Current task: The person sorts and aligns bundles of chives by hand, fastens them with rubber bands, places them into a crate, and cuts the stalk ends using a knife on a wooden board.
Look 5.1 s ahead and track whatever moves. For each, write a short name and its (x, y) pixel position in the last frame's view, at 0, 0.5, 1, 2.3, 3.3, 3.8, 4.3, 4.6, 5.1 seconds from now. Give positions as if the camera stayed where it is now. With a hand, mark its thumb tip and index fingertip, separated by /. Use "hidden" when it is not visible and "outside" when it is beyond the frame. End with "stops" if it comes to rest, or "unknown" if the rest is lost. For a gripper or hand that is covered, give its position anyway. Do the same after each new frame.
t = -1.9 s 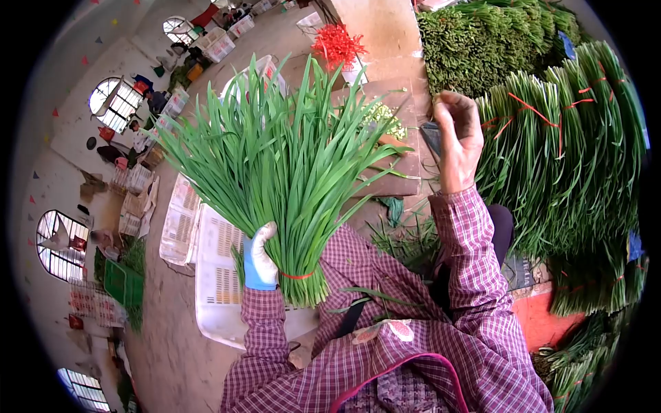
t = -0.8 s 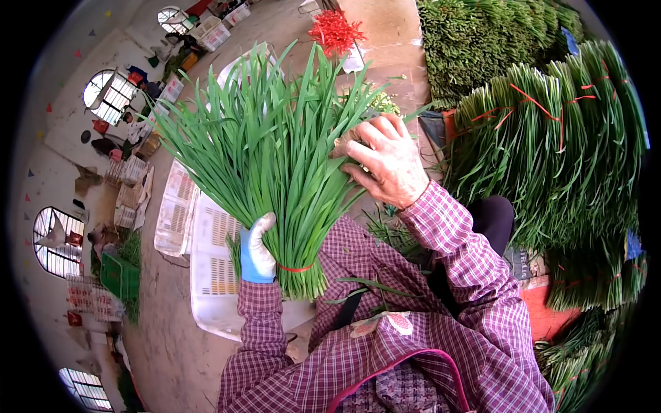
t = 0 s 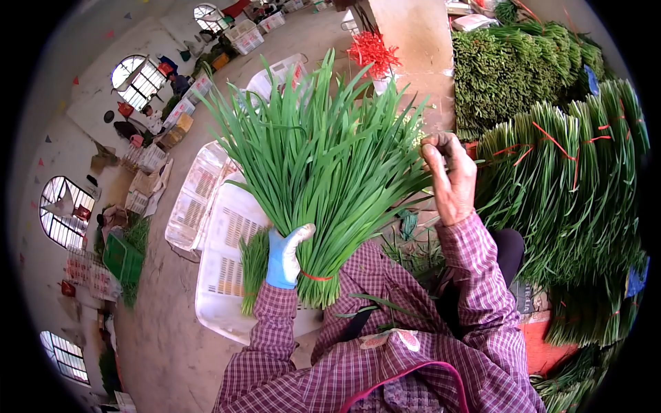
chive bundle tied with a red band: (313, 196) (329, 204) (337, 205) (395, 175) (340, 186) (337, 196) (334, 199) (332, 198) (337, 201)
single long chive stalk: hidden hidden hidden hidden (395, 166) (393, 179) (397, 180) (402, 211) (400, 190)
left hand: (302, 230)/(301, 219) (319, 238)/(315, 223) (330, 241)/(324, 223) (352, 241)/(378, 230) (327, 201)/(336, 195) (332, 207)/(337, 197) (328, 210)/(333, 199) (326, 214)/(333, 204) (336, 212)/(342, 204)
right hand: (427, 148)/(427, 150) (381, 106)/(384, 84) (379, 109)/(385, 93) (434, 222)/(385, 225) (427, 221)/(419, 211) (372, 226)/(375, 219) (372, 225)/(379, 220) (382, 236)/(385, 230) (383, 241)/(389, 242)

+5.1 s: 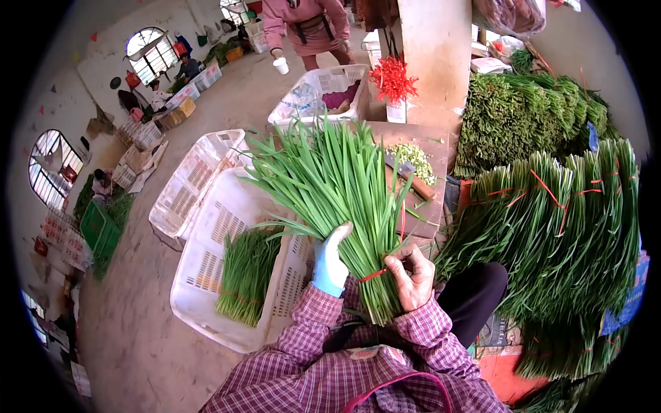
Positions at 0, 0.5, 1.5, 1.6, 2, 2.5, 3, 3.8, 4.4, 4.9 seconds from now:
chive bundle tied with a red band: (345, 215) (347, 222) (317, 217) (317, 214) (289, 218) (267, 229) (261, 233) (259, 250) (255, 258) (260, 253)
single long chive stalk: (398, 215) (409, 236) (386, 201) stops
left hand: (343, 226)/(349, 218) (341, 231)/(349, 224) (306, 222)/(317, 211) (305, 220)/(316, 209) (276, 222)/(289, 210) (253, 233)/(265, 221) (249, 240)/(262, 228) (244, 255)/(251, 249) (241, 265)/(246, 263) (243, 260)/(249, 253)
right hand: (388, 258)/(393, 261) (389, 271)/(394, 269) (454, 225)/(459, 235) (452, 221)/(461, 228) (440, 208)/(445, 208) (431, 195)/(437, 201) (439, 130)/(441, 118) (383, 56)/(389, 46) (394, 89)/(388, 80) (400, 95)/(393, 85)

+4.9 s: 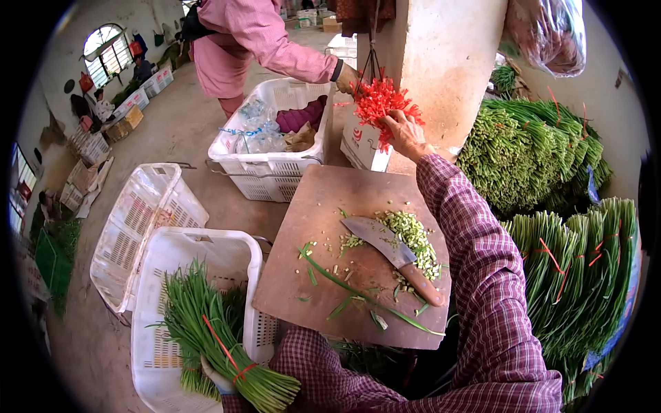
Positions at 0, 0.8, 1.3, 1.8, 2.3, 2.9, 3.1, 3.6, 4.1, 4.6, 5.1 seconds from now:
chive bundle tied with a red band: (217, 344) (240, 392) (279, 406) (332, 387) (357, 370) outside outside outside outside outside outside
left hand: (199, 357)/(204, 344) (244, 410)/(229, 377) outside/(251, 395) outside/(347, 402) outside outside outside outside outside/(253, 397) outside/(278, 411) outside
right hand: (389, 133)/(381, 118) (258, 405)/(274, 327) (320, 403)/(328, 345) outside/(368, 372) (403, 397)/(356, 382) outside outside outside/(343, 402) outside outside outside/(415, 393)

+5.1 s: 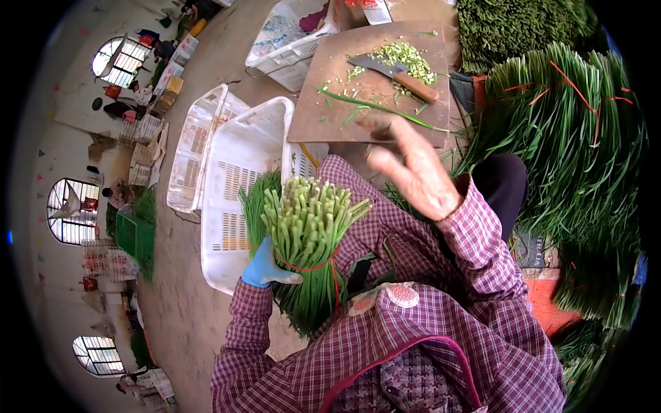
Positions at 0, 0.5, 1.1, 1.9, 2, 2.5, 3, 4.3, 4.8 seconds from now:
chive bundle tied with a red band: (308, 268) (335, 269) (342, 272) (353, 274) (353, 274) (356, 268) (357, 267) (347, 262) (346, 257)
left hand: (299, 280)/(301, 223) (346, 286)/(332, 244) (357, 287)/(337, 247) (375, 285)/(354, 248) (376, 285)/(354, 248) (377, 281)/(354, 246) (378, 280)/(359, 246) (358, 280)/(341, 243) (355, 274)/(343, 240)
right hand: (365, 159)/(369, 126) (375, 198)/(374, 189) (378, 202)/(381, 166) (392, 240)/(381, 216) (391, 239)/(381, 215) (394, 223)/(380, 200) (390, 231)/(381, 215) (406, 167)/(403, 143) (389, 211)/(383, 198)

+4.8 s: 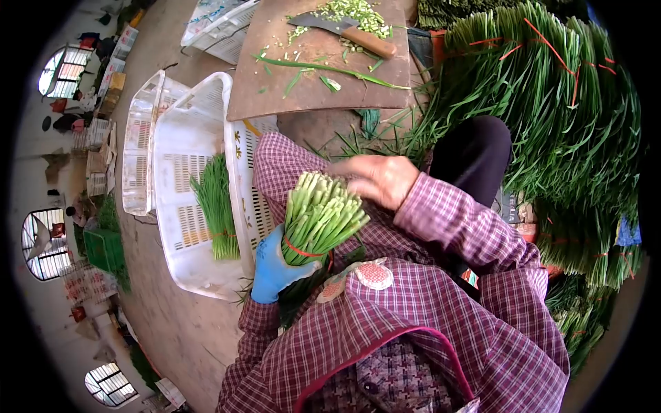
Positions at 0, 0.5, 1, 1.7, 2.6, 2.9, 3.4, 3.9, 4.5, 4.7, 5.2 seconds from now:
chive bundle tied with a red band: (307, 244) (308, 249) (309, 250) (307, 250) (289, 262) (290, 263) (296, 267) (304, 266) (306, 256) (307, 255) (301, 259)
left hand: (321, 262)/(301, 226) (325, 264)/(299, 232) (327, 263)/(297, 230) (326, 261)/(295, 229) (291, 280)/(280, 230) (275, 274)/(276, 221) (282, 284)/(289, 228) (294, 285)/(301, 227) (293, 279)/(310, 231) (293, 278)/(310, 231) (291, 281)/(303, 228)
right hand: (347, 189)/(339, 173) (349, 220)/(338, 202) (353, 220)/(341, 207) (342, 223)/(335, 214) (323, 235)/(295, 212) (322, 186)/(301, 161) (311, 201)/(299, 175) (331, 216)/(304, 183) (317, 224)/(318, 203) (314, 217)/(316, 201) (307, 218)/(302, 199)

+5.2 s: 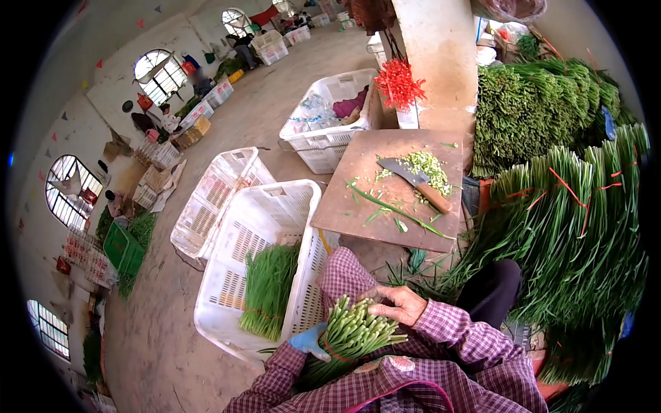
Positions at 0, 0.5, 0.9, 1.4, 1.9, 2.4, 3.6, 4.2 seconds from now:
chive bundle tied with a red band: (343, 346) (342, 344) (325, 336) (317, 335) (320, 333) (324, 333) (327, 321) (320, 325)
left hand: (331, 359)/(350, 325) (336, 360)/(349, 328) (315, 343)/(322, 304) (307, 334)/(317, 299) (308, 333)/(319, 299) (314, 332)/(320, 303) (319, 317)/(328, 293) (308, 320)/(307, 290)
right hand: (369, 313)/(366, 301) (392, 273)/(399, 263) (393, 271)/(391, 249) (365, 302)/(355, 281) (353, 302)/(360, 270) (366, 286)/(373, 274) (368, 302)/(361, 298) (425, 223)/(428, 219)

